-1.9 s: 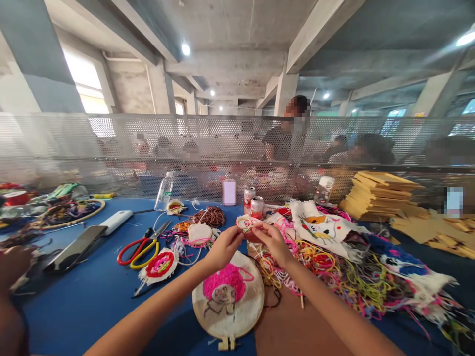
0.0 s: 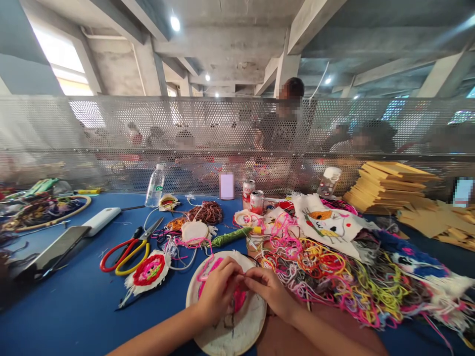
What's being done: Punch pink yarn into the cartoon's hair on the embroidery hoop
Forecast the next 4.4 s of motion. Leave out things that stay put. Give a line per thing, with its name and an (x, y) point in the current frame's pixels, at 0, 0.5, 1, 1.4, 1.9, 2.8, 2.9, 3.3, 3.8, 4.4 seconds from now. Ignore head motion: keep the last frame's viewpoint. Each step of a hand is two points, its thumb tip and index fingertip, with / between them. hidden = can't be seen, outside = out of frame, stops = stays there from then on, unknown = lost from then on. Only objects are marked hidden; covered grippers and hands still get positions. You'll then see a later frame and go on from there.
pink punch needle: hidden hidden (205, 249) (187, 243) (212, 247) (217, 250) (218, 250) (215, 248) (221, 250) (263, 214)
left hand: (241, 274)/(243, 281) (237, 269)/(240, 276) (217, 238)/(218, 242) (192, 215)/(195, 216) (205, 228)/(203, 213) (210, 233)/(207, 220) (210, 233)/(207, 220) (207, 231)/(205, 218) (213, 241)/(210, 221) (210, 242)/(213, 235)
right hand: (243, 278)/(240, 285) (247, 271)/(247, 281) (260, 249)/(260, 254) (266, 242)/(265, 245) (238, 259)/(234, 252) (228, 269)/(223, 264) (228, 270)/(224, 265) (229, 270)/(227, 268) (231, 248)/(221, 264) (270, 193)/(271, 201)

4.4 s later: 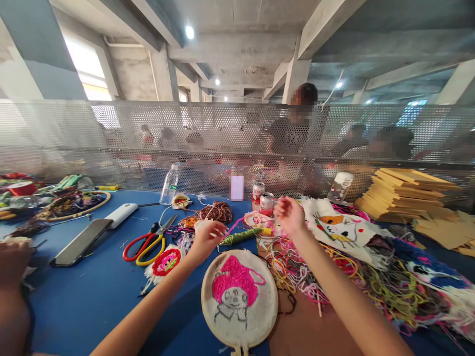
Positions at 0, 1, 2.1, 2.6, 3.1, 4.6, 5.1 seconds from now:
embroidery hoop with pink-haired cartoon: (240, 299) (243, 287) (247, 279) stops
pink punch needle: (275, 214) (282, 258) (297, 257) (294, 268) (295, 270) (285, 278) (285, 282)
left hand: (224, 238)/(227, 231) (225, 256)/(225, 250) (233, 252)/(231, 240) stops
right hand: (282, 194)/(283, 202) (275, 262)/(276, 264) (287, 263)/(283, 266) (282, 273)/(277, 274) (281, 274)/(276, 272) (273, 281)/(263, 276) (273, 280)/(265, 275)

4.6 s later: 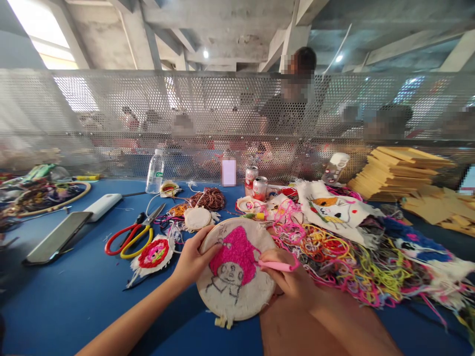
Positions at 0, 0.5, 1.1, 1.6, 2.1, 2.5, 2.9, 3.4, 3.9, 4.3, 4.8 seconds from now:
pink punch needle: (276, 266) (276, 269) (289, 264) (275, 266) (282, 265) (285, 262) (287, 262) (272, 262) (273, 264) (286, 261) (272, 262)
right hand: (263, 269)/(253, 265) (264, 268)/(256, 264) (275, 267)/(266, 261) (265, 266)/(257, 265) (270, 264)/(262, 263) (273, 263)/(264, 260) (274, 264)/(264, 258) (262, 263)/(255, 262) (263, 263)/(256, 262) (273, 260)/(262, 258) (264, 263)/(256, 263)

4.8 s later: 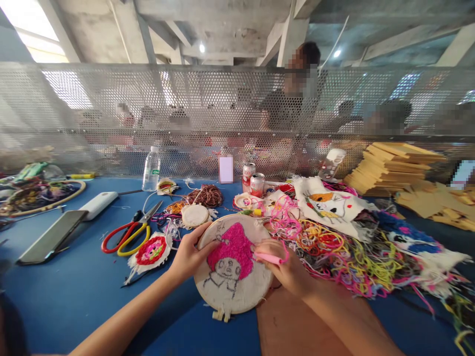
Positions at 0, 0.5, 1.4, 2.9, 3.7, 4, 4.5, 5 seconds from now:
pink punch needle: (268, 257) (279, 255) (267, 257) (265, 257) (279, 253) (271, 253) (265, 259) (263, 263)
right hand: (260, 258)/(253, 258) (266, 255)/(256, 253) (261, 257)/(252, 255) (258, 255)/(248, 252) (266, 254)/(255, 246) (261, 254)/(252, 250) (257, 255)/(249, 254) (257, 255)/(247, 251)

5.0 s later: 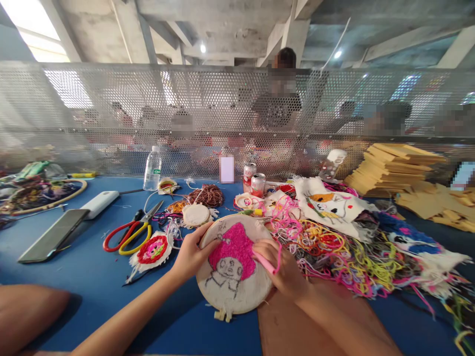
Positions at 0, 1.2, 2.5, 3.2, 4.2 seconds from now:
pink punch needle: (264, 262) (281, 259) (263, 259) (259, 258) (253, 267)
left hand: (219, 240)/(217, 224) (219, 239)/(217, 224) (221, 240)/(217, 224) (220, 241)/(217, 225) (217, 235)/(217, 237)
right hand: (258, 254)/(248, 250) (268, 255)/(257, 250) (258, 254)/(250, 253) (254, 250)/(249, 254) (251, 259)/(243, 258)

